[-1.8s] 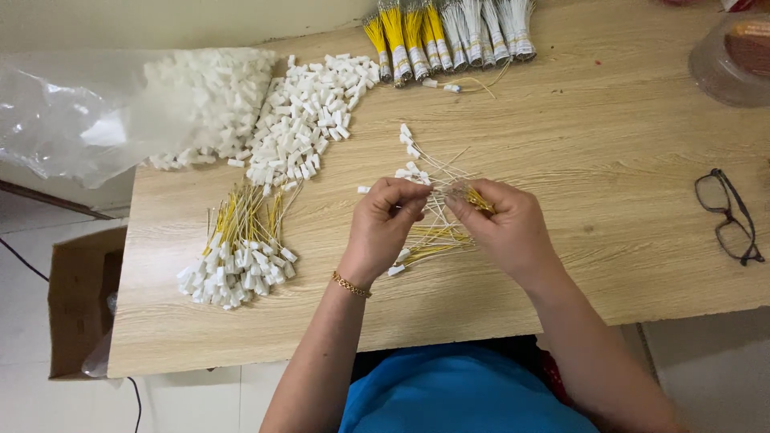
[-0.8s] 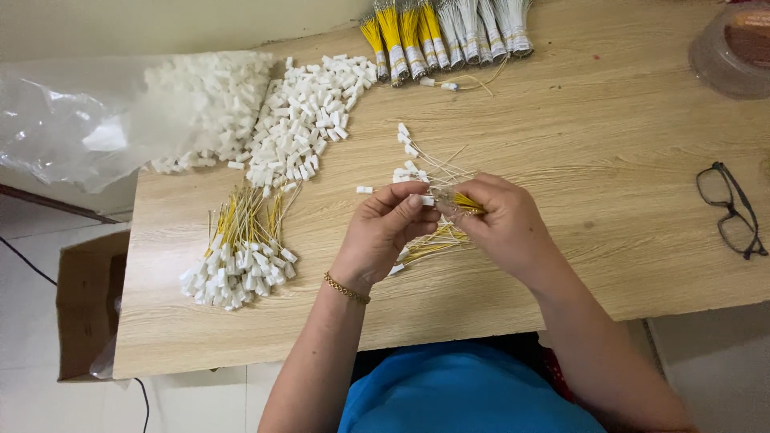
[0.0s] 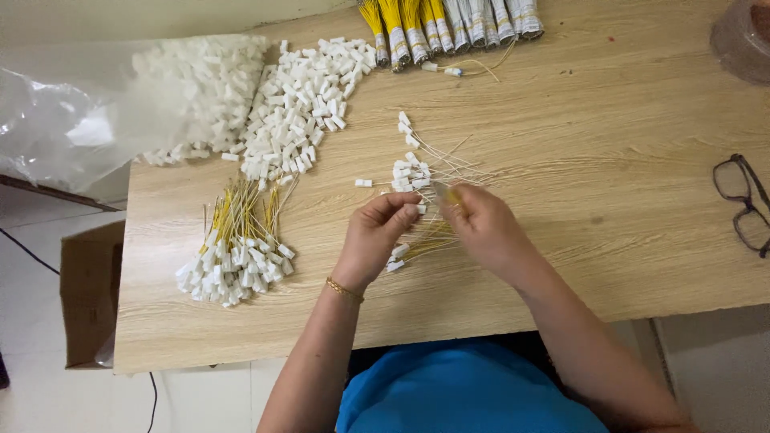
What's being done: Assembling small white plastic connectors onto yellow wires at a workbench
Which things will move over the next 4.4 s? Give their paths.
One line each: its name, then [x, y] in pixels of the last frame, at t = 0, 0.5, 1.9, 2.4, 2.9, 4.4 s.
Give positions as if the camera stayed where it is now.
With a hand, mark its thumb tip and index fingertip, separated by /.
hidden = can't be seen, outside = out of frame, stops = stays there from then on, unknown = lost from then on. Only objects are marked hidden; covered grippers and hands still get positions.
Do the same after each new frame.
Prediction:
bunch of yellow wires: [450, 196] [567, 141] [469, 189] [471, 196] [464, 204] [533, 162]
white connector with wire: [420, 208] [392, 228] hidden hidden hidden hidden
white connector with wire: [363, 183] [363, 183] [424, 190] [431, 195] [419, 201] [389, 219]
left hand: [417, 209]/[418, 198] [390, 218]/[394, 207] [425, 192]/[428, 190] [429, 196]/[430, 190] [408, 190]/[417, 186] [400, 230]/[401, 223]
right hand: [449, 214]/[445, 204] [561, 133]/[549, 142] [452, 191]/[452, 206] [446, 199]/[449, 203] [440, 215]/[451, 206] [516, 152]/[500, 160]

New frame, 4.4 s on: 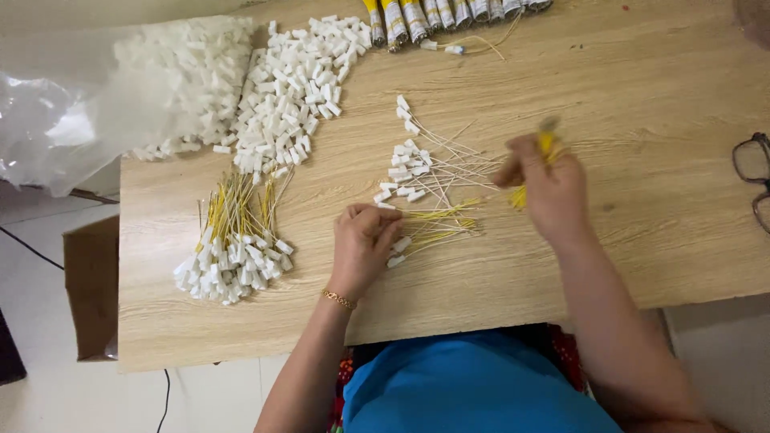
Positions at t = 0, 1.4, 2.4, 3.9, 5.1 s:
bunch of yellow wires: [543, 149] [574, 161] [440, 170] [458, 186] [443, 218]
white connector with wire: hidden hidden [385, 175] [369, 175] [376, 229]
left hand: [402, 223]/[402, 215] [434, 222]/[437, 216] [404, 252]/[403, 252] [381, 174]/[375, 160] [385, 225]/[382, 205]
right hand: [524, 139]/[507, 148] [562, 157]/[547, 157] [445, 186]/[446, 176] [428, 195]/[439, 199] [414, 228]/[416, 224]

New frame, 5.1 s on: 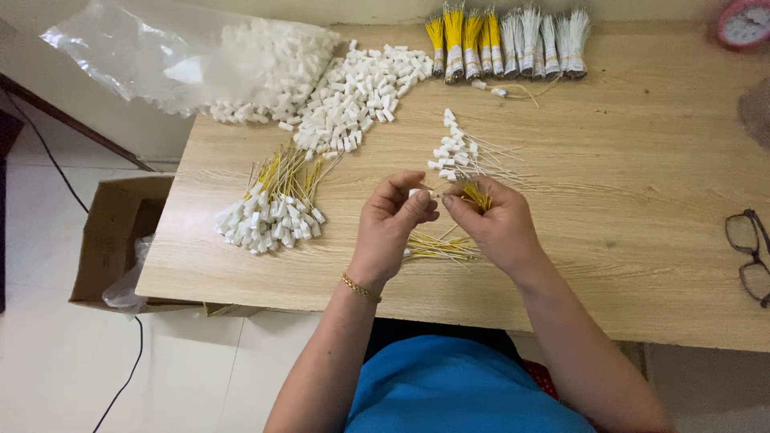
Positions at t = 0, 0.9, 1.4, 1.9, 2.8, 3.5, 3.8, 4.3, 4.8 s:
bunch of yellow wires: [474, 195] [487, 204] [472, 205] [457, 205] [539, 162] [502, 169] [487, 190] [479, 194] [471, 200]
white connector with wire: [416, 194] [444, 200] [440, 203] [436, 200] hidden hidden hidden hidden hidden
white connector with wire: hidden hidden hidden hidden hidden [438, 159] [438, 186] [443, 194] [440, 196]
left hand: [424, 193]/[423, 179] [435, 197]/[445, 186] [434, 200]/[441, 190] [434, 199]/[438, 192] [438, 160]/[438, 144] [442, 162]/[438, 151] [427, 179]/[438, 172] [429, 189]/[440, 184] [430, 188]/[438, 185]
right hand: [448, 199]/[451, 196] [467, 205]/[469, 203] [460, 208]/[459, 200] [450, 215]/[450, 201] [520, 156]/[518, 162] [482, 166]/[481, 172] [465, 189]/[466, 186] [460, 191]/[456, 191] [460, 199]/[459, 194]

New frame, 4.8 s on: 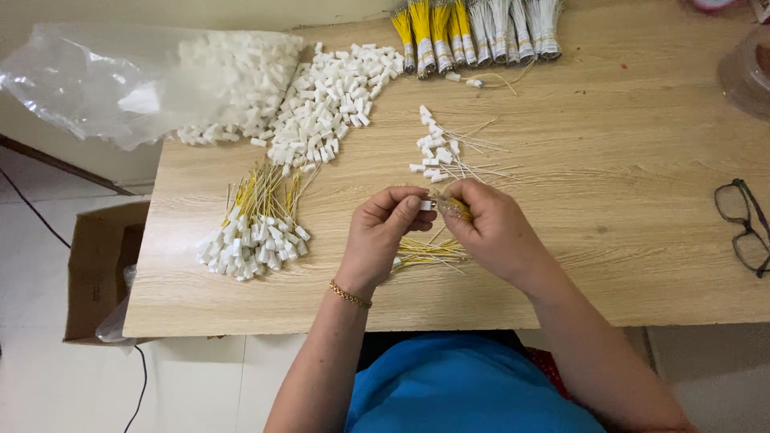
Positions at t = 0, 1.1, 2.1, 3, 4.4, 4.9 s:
bunch of yellow wires: [457, 208] [561, 133] [478, 175] [477, 210] [546, 168] [520, 163]
white connector with wire: [416, 167] [416, 167] [427, 172] [428, 212] hidden hidden
left hand: [414, 199]/[422, 193] [398, 183]/[399, 177] [421, 185]/[427, 164] [422, 216]/[426, 196] [439, 150]/[436, 139] [432, 157]/[437, 141]
right hand: [446, 209]/[444, 203] [553, 120]/[540, 133] [454, 176]/[454, 163] [454, 215]/[454, 212] [524, 168]/[523, 179] [490, 165]/[493, 162]

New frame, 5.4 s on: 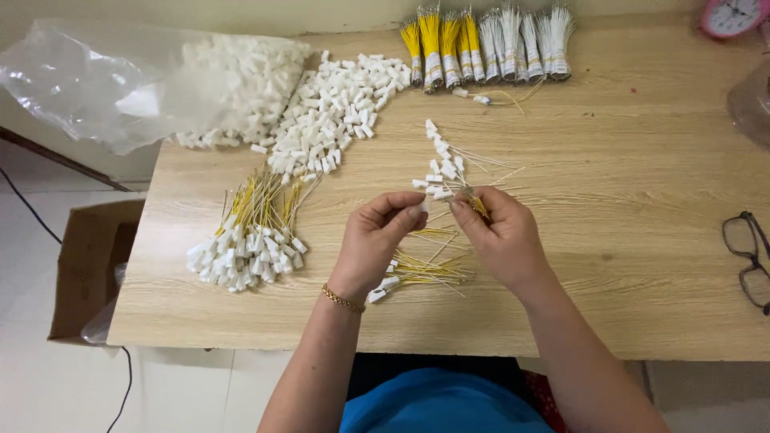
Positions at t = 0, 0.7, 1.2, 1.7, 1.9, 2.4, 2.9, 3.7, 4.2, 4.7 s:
bunch of yellow wires: [476, 206] [453, 222] [455, 224] [460, 221] [463, 223] [453, 226] [442, 233] [545, 186] [518, 198] [497, 199]
white connector with wire: [420, 207] [417, 221] [409, 222] [411, 222] [412, 223] [416, 227] [415, 229] hidden hidden hidden
white connector with wire: [420, 183] [420, 183] [420, 183] [420, 183] [420, 183] [420, 183] [420, 183] [420, 183] [440, 178] [451, 189]
left hand: [418, 211]/[421, 197] [409, 219]/[412, 206] [396, 218]/[406, 207] [397, 220]/[406, 210] [398, 221]/[407, 212] [404, 225]/[409, 216] [403, 223]/[407, 218] [399, 212]/[396, 204] [437, 185]/[440, 175] [445, 197]/[450, 186]
right hand: [455, 206]/[455, 205] [446, 226]/[445, 217] [436, 224]/[439, 226] [439, 221]/[446, 224] [441, 222]/[447, 227] [436, 230]/[440, 227] [434, 241]/[430, 228] [538, 180]/[528, 183] [494, 198]/[499, 204] [471, 197]/[473, 207]

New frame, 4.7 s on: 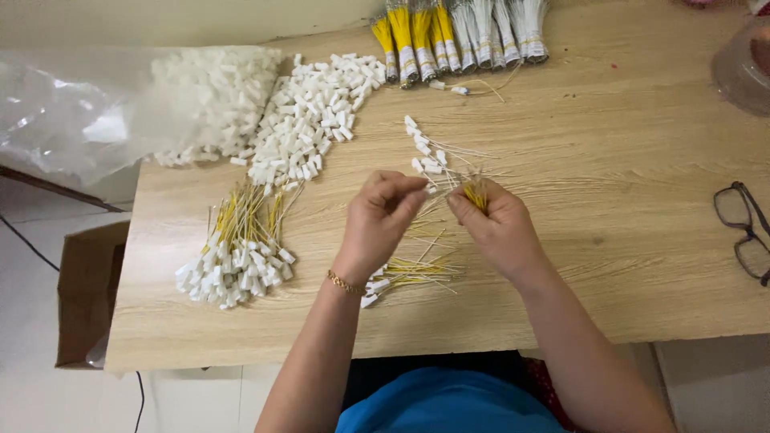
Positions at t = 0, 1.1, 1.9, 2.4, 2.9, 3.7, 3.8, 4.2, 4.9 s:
bunch of yellow wires: [475, 195] [445, 225] [446, 235] [441, 236] [446, 230] [440, 230] [437, 228] [425, 231] [523, 176]
white connector with wire: [428, 188] [412, 223] [408, 226] [405, 231] [407, 234] [412, 232] [411, 231] [405, 232] hidden
left hand: [423, 197]/[427, 185] [411, 222]/[415, 221] [402, 223]/[402, 208] [398, 229]/[398, 212] [406, 230]/[405, 216] [407, 227]/[406, 218] [406, 229]/[402, 219] [405, 229]/[403, 220] [401, 178]/[405, 166]
right hand: [449, 194]/[453, 204] [423, 225]/[428, 223] [428, 235]/[433, 230] [428, 241]/[431, 235] [431, 237]/[430, 229] [431, 239]/[432, 232] [431, 239]/[432, 230] [419, 240]/[421, 230] [507, 179]/[505, 194]

